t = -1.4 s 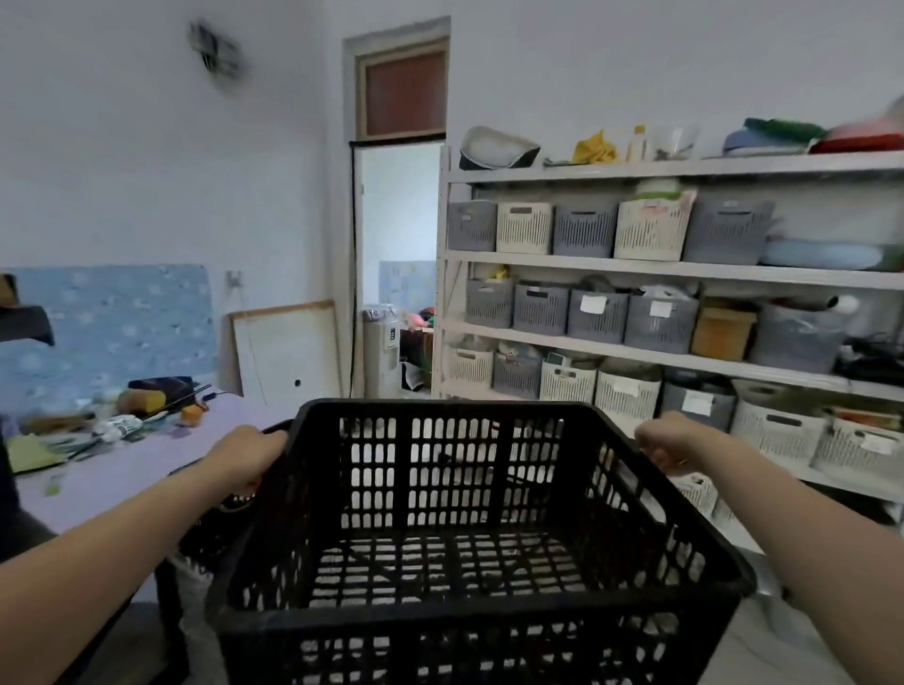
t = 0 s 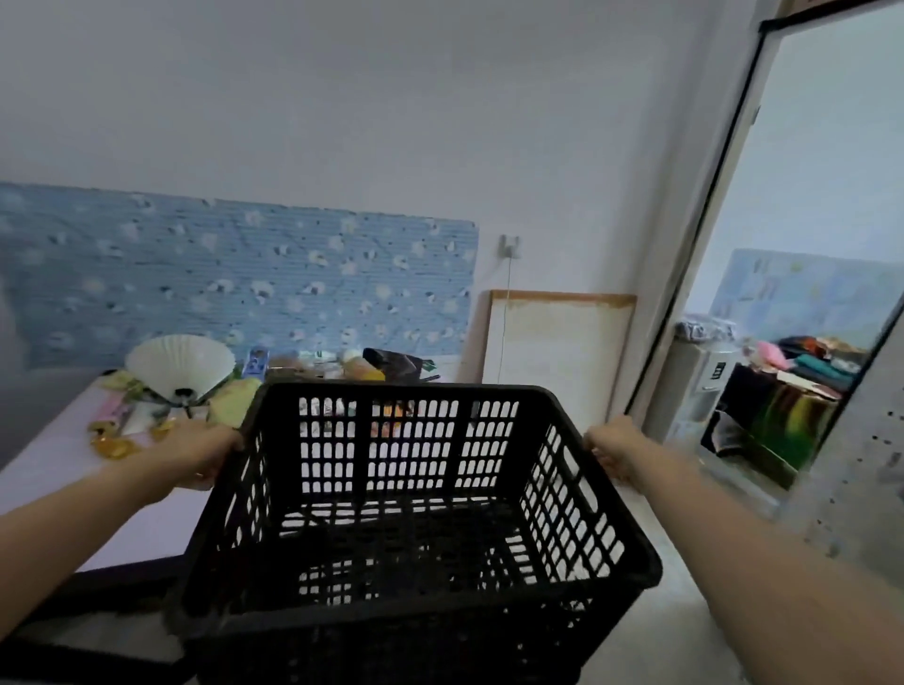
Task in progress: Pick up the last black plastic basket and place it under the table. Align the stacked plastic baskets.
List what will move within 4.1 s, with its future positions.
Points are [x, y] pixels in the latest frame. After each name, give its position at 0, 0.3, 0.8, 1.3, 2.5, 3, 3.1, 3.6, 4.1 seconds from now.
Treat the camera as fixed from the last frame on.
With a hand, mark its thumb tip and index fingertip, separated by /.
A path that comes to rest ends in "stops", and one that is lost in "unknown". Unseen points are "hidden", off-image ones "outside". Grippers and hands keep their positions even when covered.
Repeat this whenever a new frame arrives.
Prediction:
black plastic basket: [410, 537] [405, 530] [410, 542] [417, 556] [402, 521] [408, 528] [406, 532] [394, 522] [394, 529]
left hand: [231, 452]/[220, 450] [231, 495]/[236, 497] [233, 505]/[237, 496] [220, 564]/[252, 583] outside outside outside outside outside
right hand: [590, 453]/[596, 446] [557, 451]/[552, 446] [549, 449]/[541, 452] [589, 510]/[576, 518] [555, 628]/[557, 618] [552, 641]/[549, 632] [549, 643]/[547, 637] [530, 649]/[534, 634] outside

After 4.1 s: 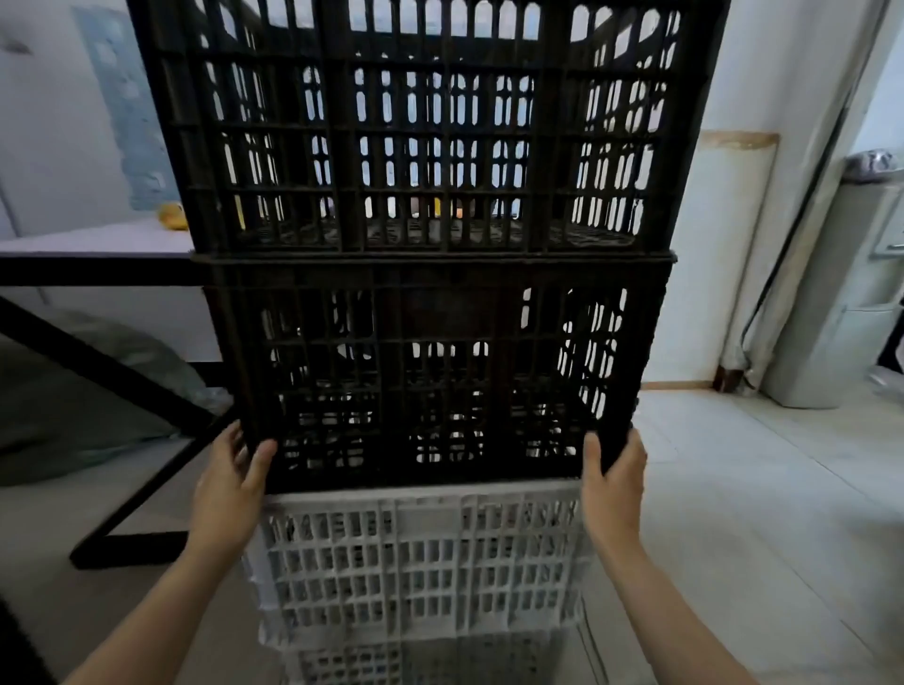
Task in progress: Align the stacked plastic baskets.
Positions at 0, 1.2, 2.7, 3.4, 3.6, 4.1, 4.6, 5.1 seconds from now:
black plastic basket with solid label panel: [435, 370] [422, 373] [422, 365] [417, 382] stops
left hand: [275, 433]/[247, 416] [218, 457]/[253, 456] [225, 478]/[224, 457] [274, 546]/[265, 552] [291, 624]/[278, 634] [294, 619]/[280, 645] [289, 615]/[279, 629] [286, 646]/[280, 639]
right hand: [592, 435]/[615, 422] [571, 437]/[577, 447] [570, 446]/[585, 462] [563, 539]/[570, 534] [555, 604]/[564, 605] [552, 602]/[566, 601] [548, 612]/[569, 608] [537, 623]/[556, 607]

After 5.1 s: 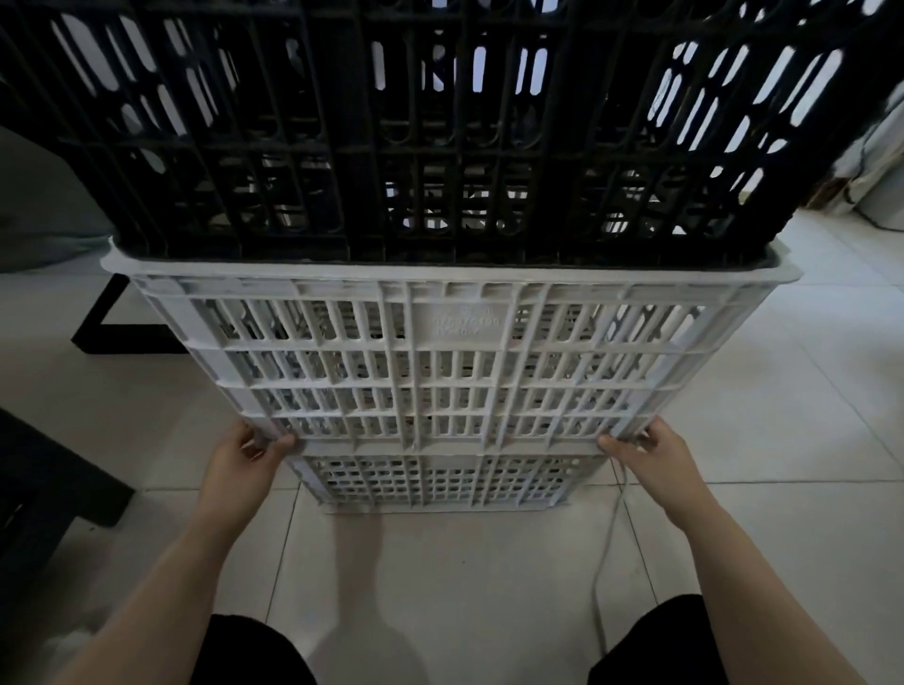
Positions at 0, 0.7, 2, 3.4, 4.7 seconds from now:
left hand: [292, 436]/[285, 429] [300, 421]/[292, 428] [289, 404]/[274, 391] [232, 328]/[237, 310] [302, 359]/[226, 296]
right hand: [593, 433]/[609, 416] [592, 420]/[608, 427] [606, 406]/[621, 397] [688, 358]/[669, 351] [628, 345]/[682, 273]

